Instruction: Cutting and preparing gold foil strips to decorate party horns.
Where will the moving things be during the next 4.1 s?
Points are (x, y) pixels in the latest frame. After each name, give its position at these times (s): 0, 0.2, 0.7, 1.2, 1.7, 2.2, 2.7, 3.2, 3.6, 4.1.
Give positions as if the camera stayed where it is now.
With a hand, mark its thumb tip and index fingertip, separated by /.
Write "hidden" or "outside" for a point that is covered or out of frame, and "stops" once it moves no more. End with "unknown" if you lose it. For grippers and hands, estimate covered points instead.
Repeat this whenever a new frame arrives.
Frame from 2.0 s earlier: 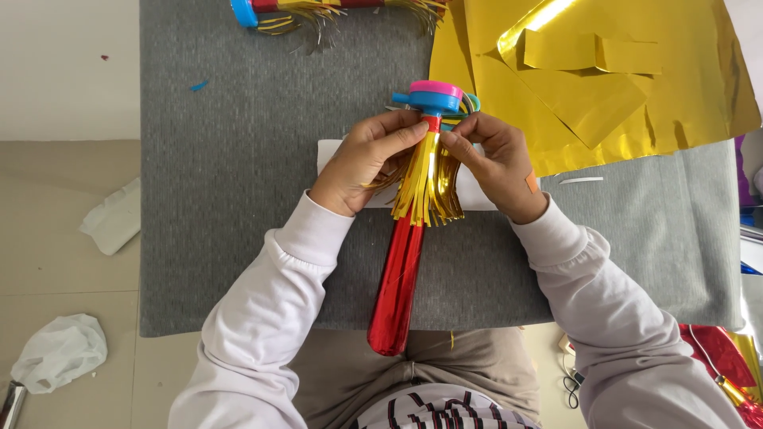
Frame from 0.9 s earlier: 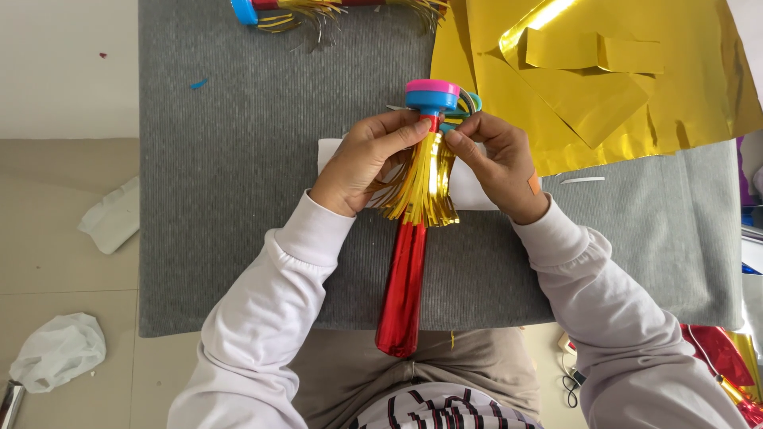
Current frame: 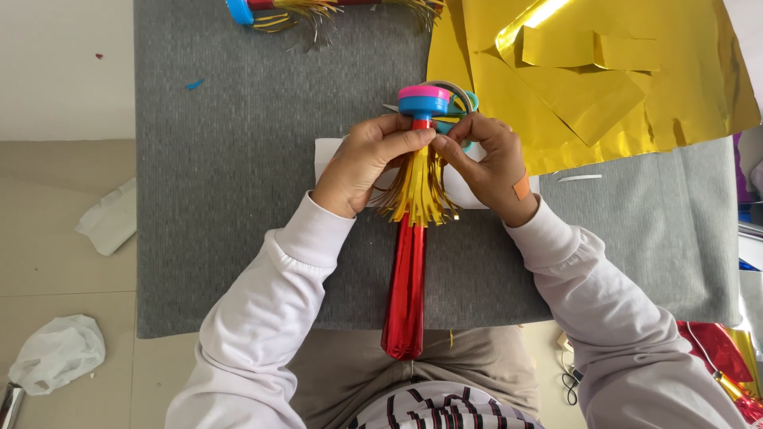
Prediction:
red party horn with pink-and-blue cap and one gold fringe: (412, 217) (409, 213) (413, 214) (409, 214) (409, 215) (403, 217) (402, 239) (399, 242) (394, 209) (404, 210)
left hand: (433, 138)/(435, 128) (426, 129)/(430, 122) (431, 129)/(434, 121) (437, 135)/(435, 122) (442, 141)/(441, 123) (442, 142)/(430, 127) (453, 168)/(429, 159) (440, 177)/(431, 166) (434, 135)/(434, 118) (431, 132)/(436, 118)
right hand: (436, 137)/(447, 149) (437, 134)/(440, 142) (437, 136)/(438, 141) (436, 138)/(440, 144) (434, 140)/(448, 142) (485, 101)/(505, 95) (403, 175)/(386, 157) (409, 173)/(409, 171) (489, 117)/(492, 111) (428, 146)/(487, 99)

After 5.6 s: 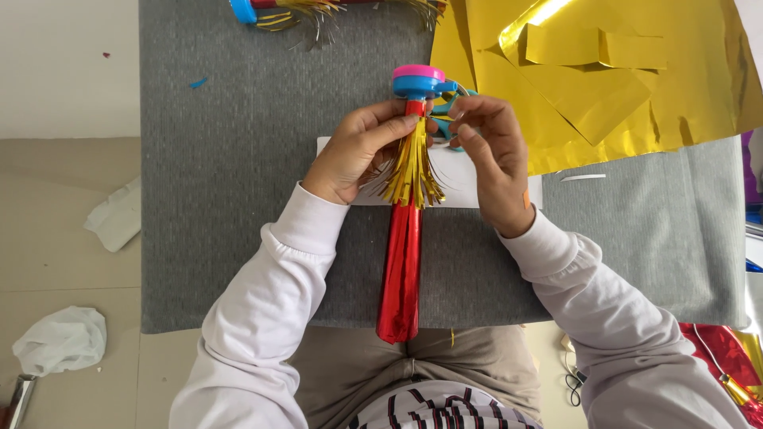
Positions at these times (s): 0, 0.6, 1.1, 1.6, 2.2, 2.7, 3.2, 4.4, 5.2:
red party horn with pink-and-blue cap and one gold fringe: (408, 203) (410, 205) (410, 204) (414, 206) (414, 207) (413, 208) (413, 207) (417, 211) (419, 214)
left hand: (420, 120)/(431, 109) (424, 124)/(435, 112) (426, 123)/(434, 109) (430, 128)/(440, 114) (429, 127)/(437, 114) (430, 126)/(438, 115) (425, 125)/(434, 113) (431, 129)/(439, 116) (435, 133)/(445, 121)
right hand: (464, 125)/(465, 102) (463, 127)/(449, 117) (468, 127)/(443, 118) (441, 127)/(446, 120) (439, 136)/(459, 132) (435, 143)/(462, 129) (446, 135)/(453, 128) (439, 135)/(452, 132) (436, 140)/(446, 132)

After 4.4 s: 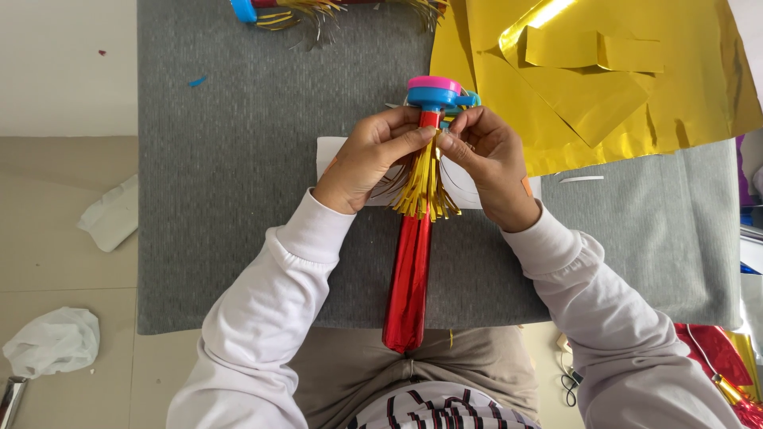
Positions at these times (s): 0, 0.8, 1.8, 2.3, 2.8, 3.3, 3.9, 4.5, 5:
red party horn with pink-and-blue cap and one gold fringe: (417, 211) (419, 214) (421, 215) (421, 215) (421, 215) (422, 216) (419, 217) (427, 208) (429, 199)
left hand: (433, 130)/(440, 117) (437, 133)/(446, 121) (439, 135)/(447, 123) (439, 135)/(447, 120) (437, 135)/(445, 121) (436, 128)/(445, 123) (432, 120)/(444, 115) (423, 111)/(443, 99) (412, 104)/(431, 94)
right hand: (439, 136)/(452, 132) (437, 140)/(446, 132) (442, 138)/(448, 132) (446, 136)/(448, 130) (453, 127)/(449, 128) (440, 133)/(449, 133) (447, 125)/(445, 133) (479, 121)/(466, 110) (448, 143)/(430, 114)

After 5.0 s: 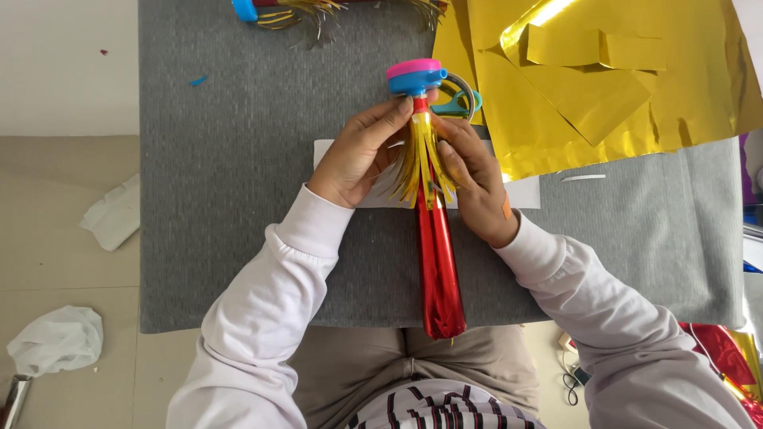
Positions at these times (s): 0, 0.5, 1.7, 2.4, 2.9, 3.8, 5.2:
red party horn with pink-and-blue cap and one gold fringe: (430, 198) (416, 206) (287, 131) (284, 120) (308, 112) stops
gold foil strip with white backing: (427, 174) (427, 174) (425, 173) (427, 171) (517, 91) (449, 97) (464, 111)
left hand: (413, 102)/(432, 93) (414, 106)/(426, 110) (251, 43)/(258, 62) (242, 42)/(217, 45) (323, 60)/(317, 48) (409, 114)/(378, 23) (446, 130)/(437, 86)
right hand: (450, 142)/(432, 113) (436, 172)/(414, 127) (422, 146)/(421, 118) (397, 178)/(404, 161) (540, 81)/(527, 68) (462, 118)/(487, 96) (486, 110)/(482, 112)

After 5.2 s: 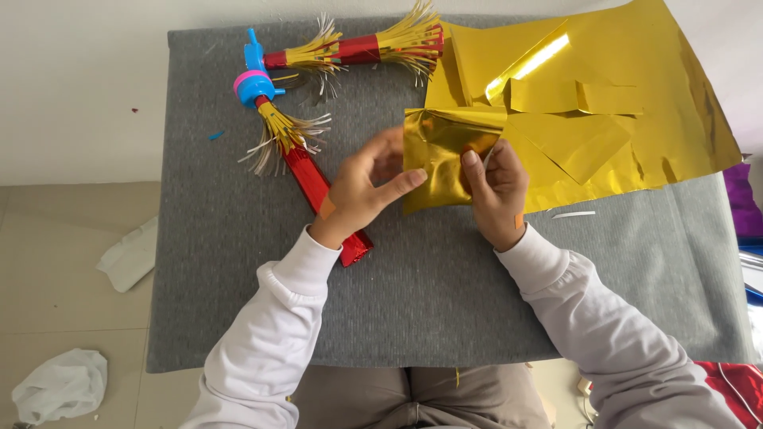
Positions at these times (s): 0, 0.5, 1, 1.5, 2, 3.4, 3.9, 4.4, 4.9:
gold foil strip with white backing: (451, 157) (425, 127) (413, 162) (412, 167) (413, 168) (430, 169) (445, 172) (464, 160) (475, 149)
left hand: (431, 176)/(423, 137) (411, 158)/(404, 147) (382, 140)/(376, 145) (377, 143)/(373, 145) (373, 136)/(372, 141) (382, 134)/(384, 140) (379, 145)/(390, 136) (409, 155)/(408, 171) (417, 168)/(421, 183)
right hand: (473, 156)/(469, 157) (439, 159)/(447, 151) (462, 146)/(453, 152) (481, 137)/(472, 136) (484, 141)/(474, 144) (496, 132)/(483, 136) (524, 146)/(520, 143) (552, 140)/(540, 134) (559, 131)/(547, 127)

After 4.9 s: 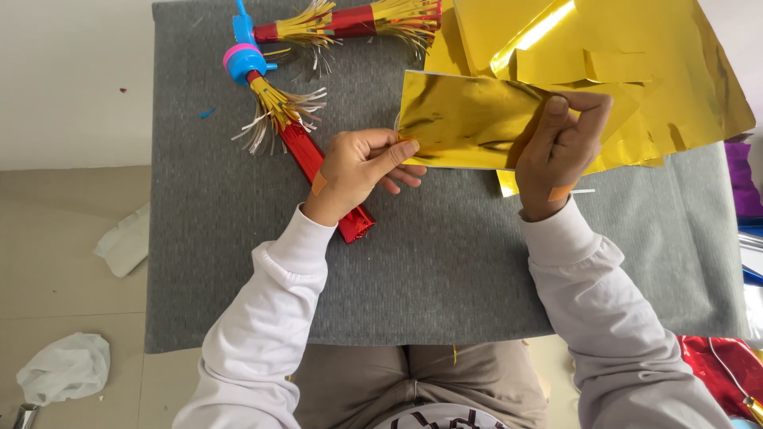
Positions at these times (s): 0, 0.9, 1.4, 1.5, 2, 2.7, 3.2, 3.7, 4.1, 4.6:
red party horn with pink-and-blue cap and one gold fringe: (298, 142) (298, 142) (298, 142) (298, 142) (334, 85) (347, 56) stops
gold foil strip with white backing: (475, 123) (505, 91) (505, 76) (509, 75) (527, 68) (454, 123) (419, 84) (417, 119) (427, 139) (431, 143)
left hand: (415, 143)/(419, 160) (371, 117)/(379, 141) (295, 197)/(301, 141) (301, 209)/(317, 146) (361, 112)/(351, 75) (413, 143)/(414, 152) (379, 117)/(386, 121) (356, 115)/(363, 124) (371, 125)/(375, 139) (373, 128)/(375, 139)
right hand: (562, 102)/(550, 99) (595, 76)/(579, 91) (595, 72)/(580, 88) (597, 73)/(579, 89) (611, 68)/(593, 85) (527, 93)/(524, 106) (481, 130)/(470, 92) (481, 114)/(472, 109) (484, 108)/(475, 108) (495, 116)/(491, 113)

